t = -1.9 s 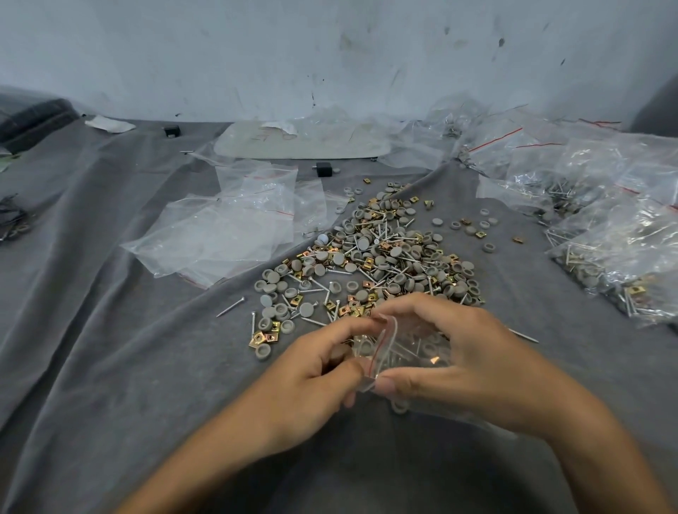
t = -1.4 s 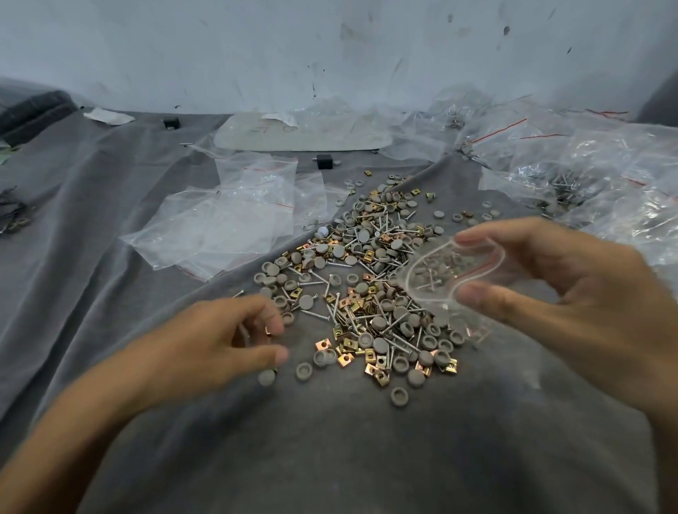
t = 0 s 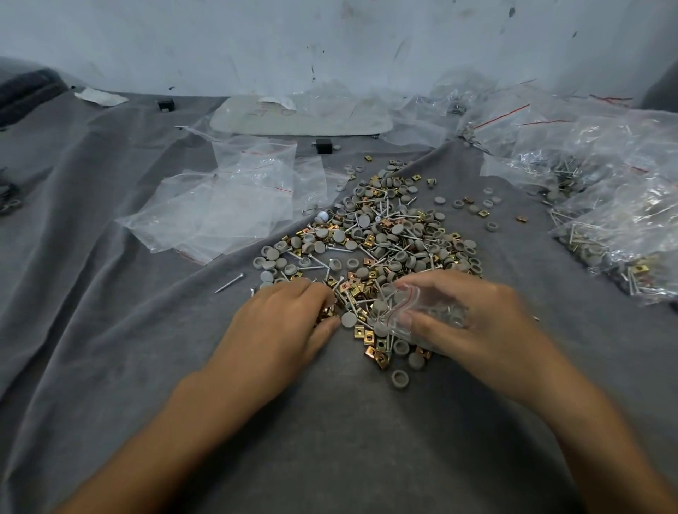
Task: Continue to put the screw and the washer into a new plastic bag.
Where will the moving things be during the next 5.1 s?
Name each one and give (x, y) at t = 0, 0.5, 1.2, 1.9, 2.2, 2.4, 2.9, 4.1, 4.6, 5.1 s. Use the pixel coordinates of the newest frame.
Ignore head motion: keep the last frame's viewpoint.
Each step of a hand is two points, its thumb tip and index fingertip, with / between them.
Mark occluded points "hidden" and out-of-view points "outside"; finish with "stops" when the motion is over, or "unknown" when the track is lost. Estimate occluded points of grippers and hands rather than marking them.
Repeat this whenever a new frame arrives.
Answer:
bunch of brass square nuts: (327, 312) (320, 320) (320, 291) (360, 296) hidden hidden hidden hidden hidden hidden
left hand: (341, 313)/(335, 297) (336, 320)/(334, 312) (323, 291)/(333, 283) (365, 308)/(385, 270) (303, 291)/(306, 290) (316, 323)/(307, 318) (336, 304)/(334, 298) (344, 290)/(343, 282) (372, 303)/(377, 281) (360, 297)/(358, 266)
right hand: (402, 317)/(393, 286) (401, 320)/(390, 289) (400, 320)/(389, 288) (396, 317)/(388, 284) (413, 310)/(403, 273) (413, 314)/(400, 275) (408, 313)/(397, 282) stops

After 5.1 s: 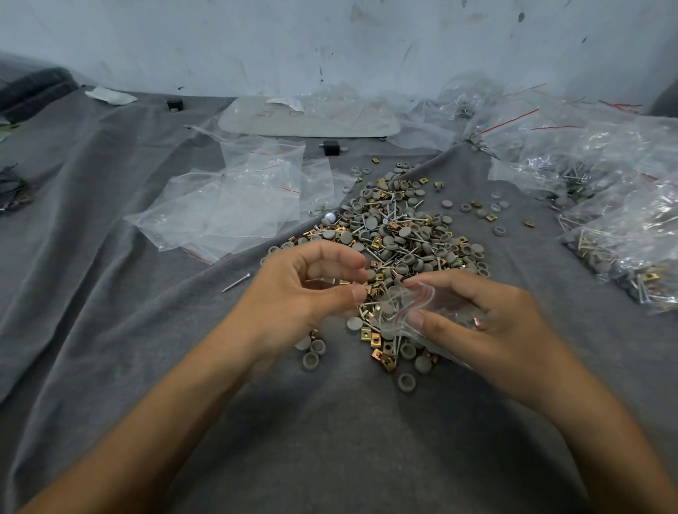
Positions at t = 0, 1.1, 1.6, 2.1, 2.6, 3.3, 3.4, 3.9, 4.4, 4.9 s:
clear zip bag with red seal: (430, 318) (434, 320) (511, 269) (529, 275) (507, 287) (464, 310) (454, 317) (443, 324) (460, 310) (458, 310)
left hand: (369, 299)/(367, 268) (391, 279)/(392, 262) (348, 269)/(357, 261) (344, 310)/(354, 304) (387, 345)/(388, 325) (364, 294)/(352, 306) (361, 283)/(352, 292) (377, 279)/(395, 257) (364, 317)/(368, 284) (346, 312)/(355, 289)
right hand: (414, 320)/(405, 286) (414, 320)/(403, 284) (554, 228)/(542, 208) (565, 230)/(572, 214) (524, 245)/(523, 228) (453, 283)/(443, 255) (438, 294)/(433, 264) (433, 305)/(422, 275) (462, 278)/(444, 250) (459, 282)/(444, 252)

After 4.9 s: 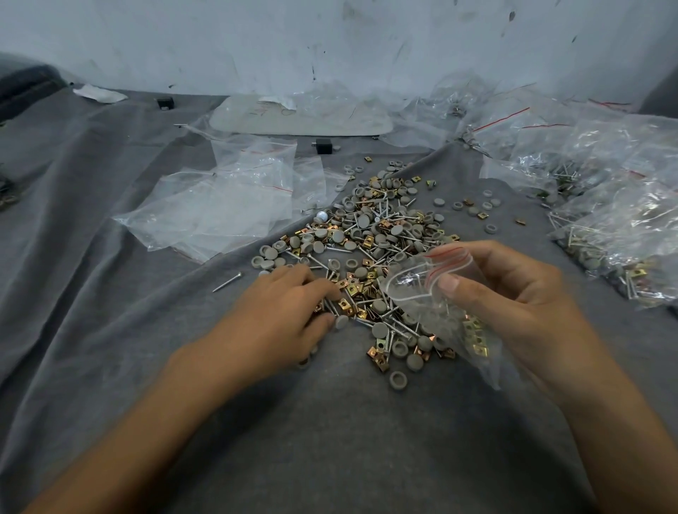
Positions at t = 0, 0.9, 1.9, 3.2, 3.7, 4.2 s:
clear zip bag with red seal: (447, 307) (443, 312) (435, 318) (449, 307) (449, 309) (444, 310)
bunch of silver screws: hidden (322, 310) (390, 282) hidden hidden hidden
bunch of silver screws: hidden hidden hidden (365, 339) (327, 330) hidden
left hand: (338, 311)/(346, 287) (319, 298)/(318, 293) (382, 290)/(383, 286) (382, 345)/(380, 316) (336, 335)/(327, 322) (339, 299)/(334, 303)
right hand: (448, 279)/(434, 250) (433, 288)/(429, 254) (430, 297)/(416, 268) (451, 280)/(437, 251) (446, 279)/(435, 253) (445, 284)/(431, 258)

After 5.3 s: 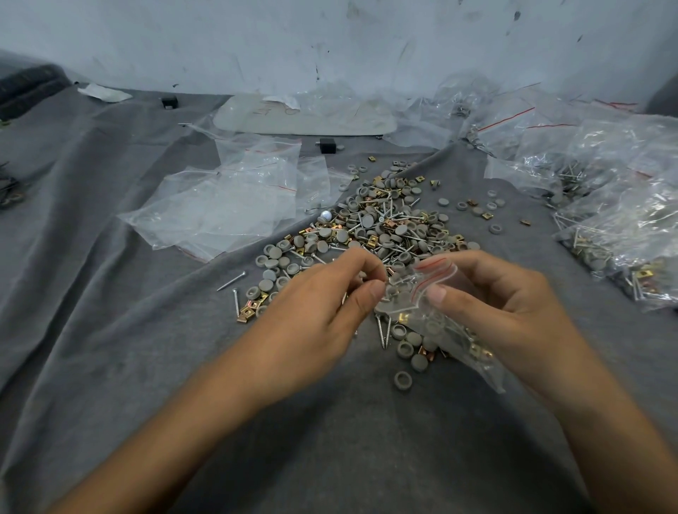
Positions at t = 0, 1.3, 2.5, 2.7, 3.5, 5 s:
clear zip bag with red seal: (442, 320) (451, 311) (450, 314) (447, 315) (442, 320) (471, 292)
bunch of silver screws: hidden hidden (367, 303) (370, 300) (386, 284) hidden
left hand: (387, 284)/(387, 289) (390, 322)/(373, 322) (362, 305)/(352, 308) (359, 286)/(352, 293) (377, 289)/(376, 287) (371, 307)/(373, 302)
right hand: (435, 295)/(420, 268) (446, 279)/(437, 254) (441, 278)/(433, 255) (448, 284)/(431, 259) (439, 292)/(423, 267) (509, 255)/(488, 237)

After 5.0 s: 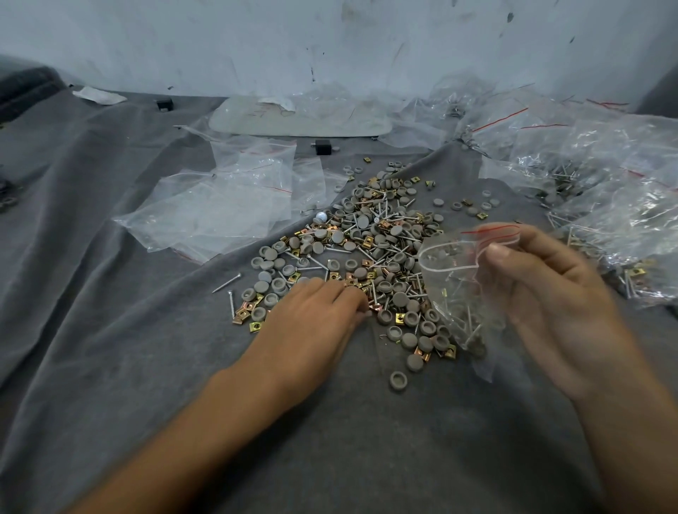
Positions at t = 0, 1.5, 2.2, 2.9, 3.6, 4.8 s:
clear zip bag with red seal: (464, 291) (440, 308) (445, 303) (442, 305) (442, 305) (423, 317)
left hand: (366, 307)/(368, 302) (379, 267)/(378, 248) (423, 381)/(422, 331) (413, 366)/(418, 334) (390, 353)/(389, 340) (376, 275)/(372, 268)
right hand: (500, 254)/(480, 237) (454, 272)/(431, 247) (450, 269)/(436, 247) (455, 265)/(435, 245) (455, 266)/(431, 244) (425, 299)/(408, 269)

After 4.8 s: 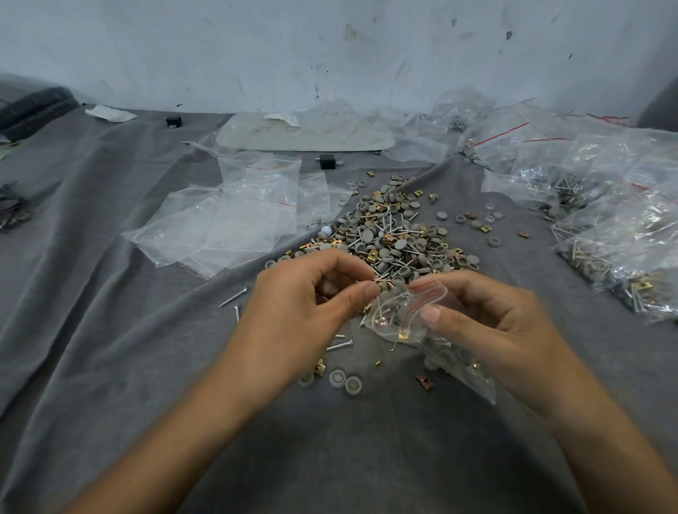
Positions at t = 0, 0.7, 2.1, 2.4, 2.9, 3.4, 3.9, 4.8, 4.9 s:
clear zip bag with red seal: (429, 334) (428, 337) (429, 335) (430, 338) (430, 337) (448, 320) (435, 344) (428, 329) (423, 325)
grey plastic cap washers: (345, 382) (345, 382) (360, 303) (371, 304) hidden hidden hidden hidden hidden
left hand: (382, 291)/(378, 284) (395, 284)/(390, 269) (360, 306)/(356, 296) (383, 316)/(376, 295) (387, 295)/(385, 273) (364, 284)/(383, 279) (423, 312)/(421, 300) (403, 285)/(405, 287) (398, 280)/(399, 285)
right hand: (432, 316)/(413, 286) (424, 318)/(408, 292) (431, 317)/(413, 286) (428, 319)/(411, 287) (431, 317)/(412, 289) (466, 293)/(448, 266) (461, 297)/(424, 274) (407, 286)/(407, 280) (404, 285)/(405, 278)

